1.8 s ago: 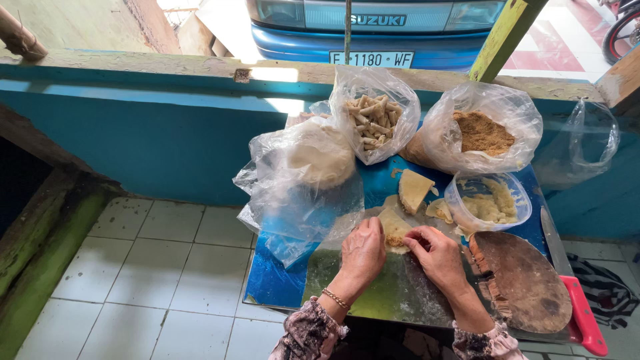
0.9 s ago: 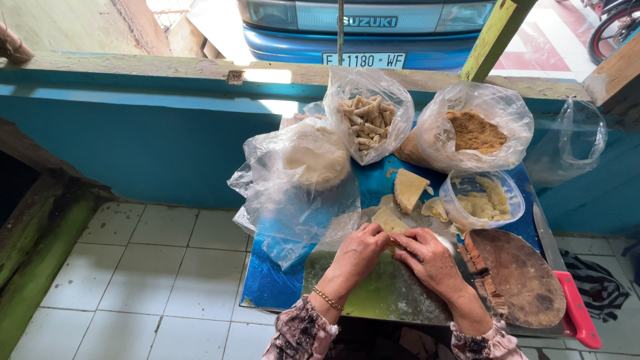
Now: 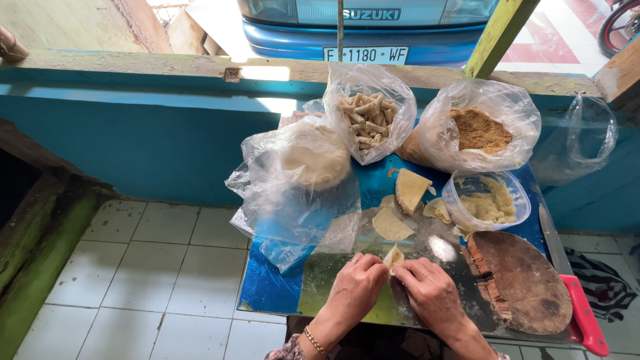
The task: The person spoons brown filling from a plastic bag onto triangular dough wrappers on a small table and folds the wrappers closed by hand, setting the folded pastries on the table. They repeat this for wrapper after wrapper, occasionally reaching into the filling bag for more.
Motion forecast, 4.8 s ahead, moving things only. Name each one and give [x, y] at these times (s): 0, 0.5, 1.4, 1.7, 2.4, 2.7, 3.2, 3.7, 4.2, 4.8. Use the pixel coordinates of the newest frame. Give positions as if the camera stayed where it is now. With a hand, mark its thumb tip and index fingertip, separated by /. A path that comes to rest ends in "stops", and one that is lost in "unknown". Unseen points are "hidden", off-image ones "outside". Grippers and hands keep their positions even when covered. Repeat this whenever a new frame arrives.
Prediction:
triangular dough wrapper: [394, 260] [391, 270] [390, 268] [391, 267] [393, 265] [394, 263] [396, 275] [391, 266] [394, 253] hidden
left hand: [381, 276]/[384, 273] [380, 283]/[382, 281] [391, 287]/[387, 282] [388, 280]/[385, 280] [386, 277]/[387, 277] [392, 276]/[393, 273] [392, 273]/[390, 273] [383, 268]/[388, 263] [361, 274]/[365, 263] [388, 302]/[379, 281]
right hand: [402, 282]/[396, 268] [399, 286]/[397, 278] [395, 279]/[399, 277] [394, 285]/[397, 275] [398, 280]/[399, 270] [401, 274]/[406, 267] [399, 283]/[403, 265] [402, 280]/[398, 260] [396, 255]/[399, 237] [440, 214]/[439, 196]

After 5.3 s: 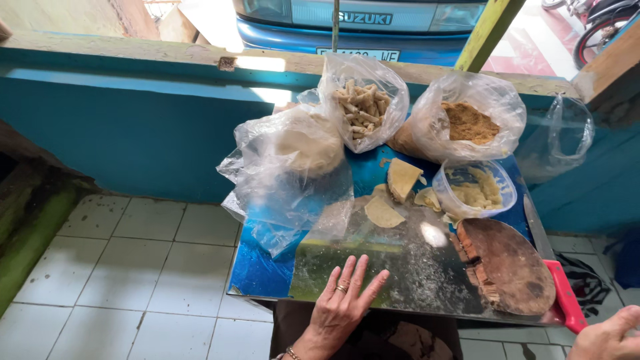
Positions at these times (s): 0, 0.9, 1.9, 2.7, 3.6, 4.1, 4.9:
left hand: [363, 289]/[386, 267] [372, 278]/[379, 254] [372, 275]/[382, 253] [371, 281]/[383, 252] [392, 296]/[410, 258] [401, 286]/[421, 269] [391, 286]/[421, 266]

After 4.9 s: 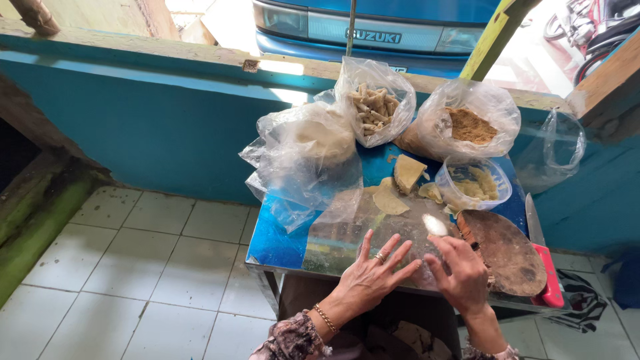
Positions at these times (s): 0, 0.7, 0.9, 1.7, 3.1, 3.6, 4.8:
triangular dough wrapper: [389, 200] [384, 197] [384, 196] [394, 208] [394, 241] stops
left hand: [394, 278]/[422, 258] [368, 226]/[371, 220] [367, 226]/[372, 220] [382, 204]/[378, 201] [376, 241]/[376, 241] [376, 246]/[375, 247] [367, 253]/[372, 248]
right hand: [428, 253]/[433, 235] [384, 209]/[389, 205] [388, 207]/[389, 205] [401, 207]/[401, 199] [416, 235]/[394, 218] [419, 280]/[417, 253] [486, 175]/[475, 178]

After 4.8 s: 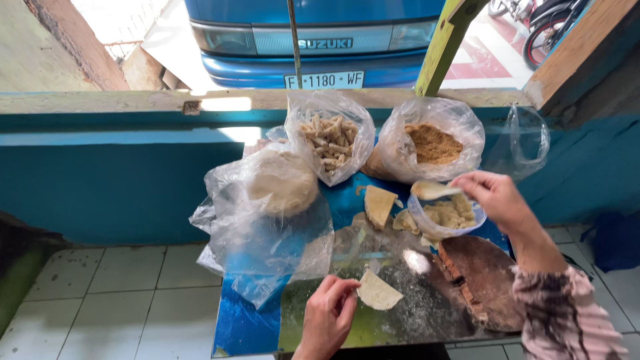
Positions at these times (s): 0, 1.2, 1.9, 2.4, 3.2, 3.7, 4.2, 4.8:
triangular dough wrapper: [377, 291] [380, 292] [379, 293] [372, 291] [372, 283] [368, 281] stops
small pale spoon: [432, 190] hidden [421, 156] stops
left hand: [352, 293]/[357, 286] [362, 308]/[368, 294] [364, 295]/[359, 293] [366, 307]/[363, 288] [366, 289]/[362, 288] [357, 291]/[355, 290] [356, 290]/[353, 284] [365, 294]/[362, 291]
right hand: [459, 184]/[449, 187] [466, 194]/[456, 186] [399, 296]/[402, 292] [382, 307]/[385, 288] [378, 293]/[378, 285] [373, 295]/[374, 288] stops

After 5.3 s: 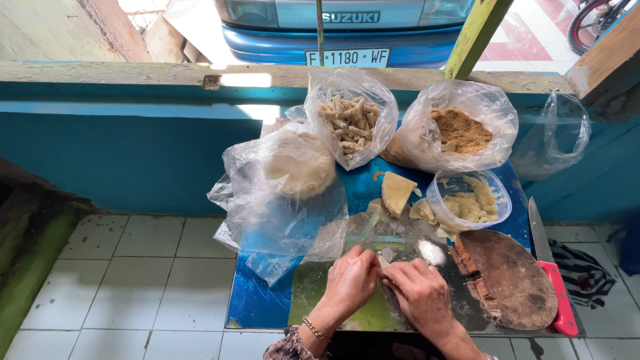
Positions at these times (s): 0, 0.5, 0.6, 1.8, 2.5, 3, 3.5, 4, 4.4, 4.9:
small stack of dough wrappers: hidden hidden hidden [401, 182] [400, 178] [426, 154] [380, 243] [380, 253] [378, 260] [378, 259]
left hand: [374, 268]/[373, 268] [377, 269]/[378, 267] [376, 271]/[378, 262] [364, 252]/[367, 246] [393, 222]/[405, 197] [392, 217]/[400, 195] [365, 238]/[380, 226] [380, 270]/[369, 239] [365, 266]/[370, 257] [375, 280]/[376, 260]
right hand: [387, 282]/[388, 271] [389, 275]/[390, 263] [389, 270]/[390, 261] [394, 207]/[400, 191] [403, 173]/[403, 168] [442, 148]/[440, 147] [391, 273]/[392, 250] [385, 270]/[389, 246] [393, 278]/[411, 243] [387, 285]/[389, 266]

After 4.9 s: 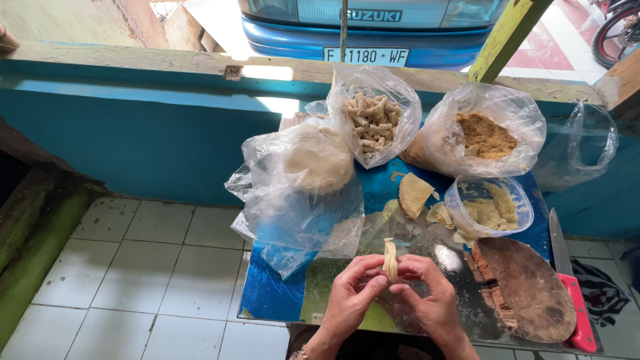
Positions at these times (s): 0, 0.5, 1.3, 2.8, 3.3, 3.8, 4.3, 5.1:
small stack of dough wrappers: [390, 260] [385, 270] [385, 265] [362, 271] [374, 271] [382, 289] [368, 294] [383, 294]
triangular dough wrapper: hidden hidden hidden [422, 238] [388, 250] [388, 250] [388, 250] hidden
left hand: [386, 281]/[387, 261] [382, 275]/[373, 244] [384, 287]/[380, 254] [357, 279]/[350, 254] [367, 284]/[362, 256] [371, 287]/[372, 270] [365, 282]/[361, 276] [381, 281]/[378, 272]
right hand: [397, 287]/[400, 267] [408, 275]/[409, 259] [395, 279]/[395, 266] [430, 237]/[427, 231] [394, 277]/[395, 259] [393, 277]/[389, 271] [399, 240]/[397, 231] [399, 230]/[391, 220]

